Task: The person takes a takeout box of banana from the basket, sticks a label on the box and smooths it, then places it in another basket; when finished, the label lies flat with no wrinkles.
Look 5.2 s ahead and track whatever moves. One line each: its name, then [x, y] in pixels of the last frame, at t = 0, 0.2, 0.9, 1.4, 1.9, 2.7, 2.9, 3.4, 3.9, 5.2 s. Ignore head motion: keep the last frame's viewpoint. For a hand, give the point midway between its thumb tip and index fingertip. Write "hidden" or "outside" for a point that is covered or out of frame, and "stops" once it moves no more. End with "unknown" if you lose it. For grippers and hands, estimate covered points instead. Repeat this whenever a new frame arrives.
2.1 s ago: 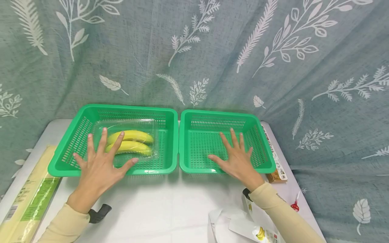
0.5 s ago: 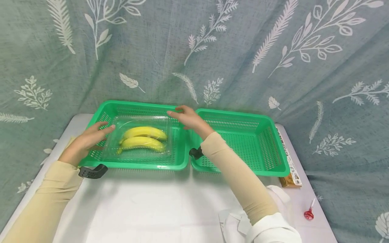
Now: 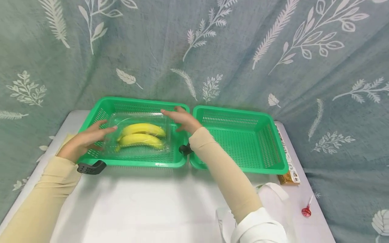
clear plastic box of bananas: [140, 134] [143, 134] [142, 135] [142, 135] [137, 130] [141, 136] [151, 146] [165, 183] [173, 202] [177, 197]
left hand: [104, 123] [107, 126] [105, 127] [106, 126] [101, 120] [98, 119] [102, 127] [120, 158] [133, 178] [139, 178]
right hand: [162, 109] [161, 112] [159, 121] [159, 120] [157, 114] [172, 118] [180, 127] [195, 163] [202, 182] [200, 178]

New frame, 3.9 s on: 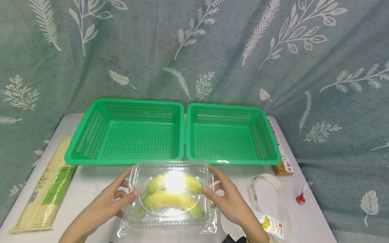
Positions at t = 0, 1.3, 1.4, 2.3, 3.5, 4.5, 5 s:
white label backing strip: [263, 208] [263, 208] [263, 208] [263, 208] [263, 208] [252, 212] [254, 216]
banana label sticker: [271, 225] [271, 225] [271, 225] [271, 225] [271, 225] [266, 228] [259, 224]
right hand: [197, 176] [197, 174] [196, 174] [201, 171] [240, 203] [247, 220] [239, 207]

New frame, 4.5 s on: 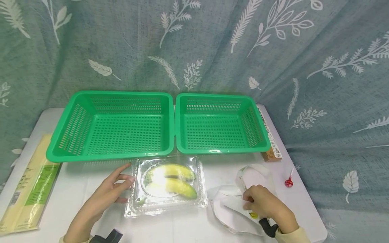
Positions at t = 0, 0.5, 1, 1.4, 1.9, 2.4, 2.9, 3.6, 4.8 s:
white label backing strip: [238, 200] [236, 202] [226, 189] [209, 186] [200, 182] [202, 177] [202, 181] [202, 192] [206, 196]
banana label sticker: [255, 215] [246, 209] [230, 191] [217, 188] [208, 185] [208, 183] [207, 183] [208, 185] [206, 192]
left hand: [125, 171] [123, 174] [121, 172] [163, 185] [196, 197] [200, 198] [199, 200] [200, 197] [202, 201]
right hand: [238, 207] [229, 196] [217, 174] [206, 169] [201, 166] [202, 166] [201, 166] [212, 163] [199, 196]

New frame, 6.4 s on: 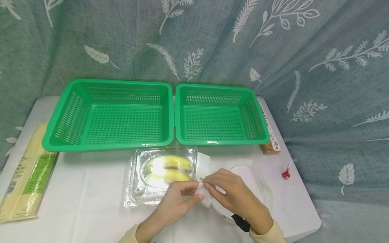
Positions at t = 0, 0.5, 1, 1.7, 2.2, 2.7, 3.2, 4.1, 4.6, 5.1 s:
white label backing strip: [204, 189] [204, 191] [205, 190] [205, 190] [204, 188] [207, 187] [213, 187] [225, 186] [228, 181] [227, 180]
banana label sticker: [202, 180] [202, 178] [203, 178] [203, 179] [202, 179] [208, 171] [223, 170] [238, 166] [243, 163] [245, 161]
left hand: [199, 193] [198, 194] [200, 193] [200, 193] [200, 191] [198, 185] [201, 180] [210, 183] [214, 193] [213, 191]
right hand: [196, 185] [196, 184] [197, 183] [196, 186] [197, 183] [206, 175] [221, 167] [238, 158] [243, 155] [247, 155]

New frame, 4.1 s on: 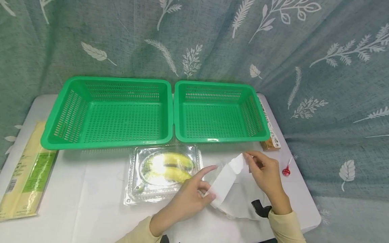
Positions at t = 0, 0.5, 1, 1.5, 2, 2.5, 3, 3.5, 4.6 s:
white label backing strip: [223, 184] [226, 179] [225, 177] [225, 180] [226, 188] [224, 202] stops
banana label sticker: [237, 163] [242, 160] [244, 159] [243, 158] [226, 161] [212, 162] [199, 156] [197, 155] [176, 161]
left hand: [210, 180] [213, 191] [212, 188] [214, 178] [213, 176] [206, 169] [195, 165] [189, 163] [166, 169]
right hand: [237, 156] [243, 152] [246, 152] [247, 151] [228, 154] [208, 158] [196, 163] [195, 163] [171, 150]

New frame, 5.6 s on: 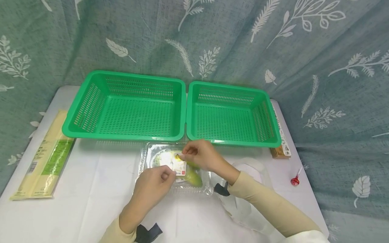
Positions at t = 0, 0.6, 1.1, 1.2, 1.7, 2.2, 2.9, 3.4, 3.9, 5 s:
left hand: [168, 176] [166, 177] [166, 177] [166, 177] [167, 178] [164, 179] [169, 167] stops

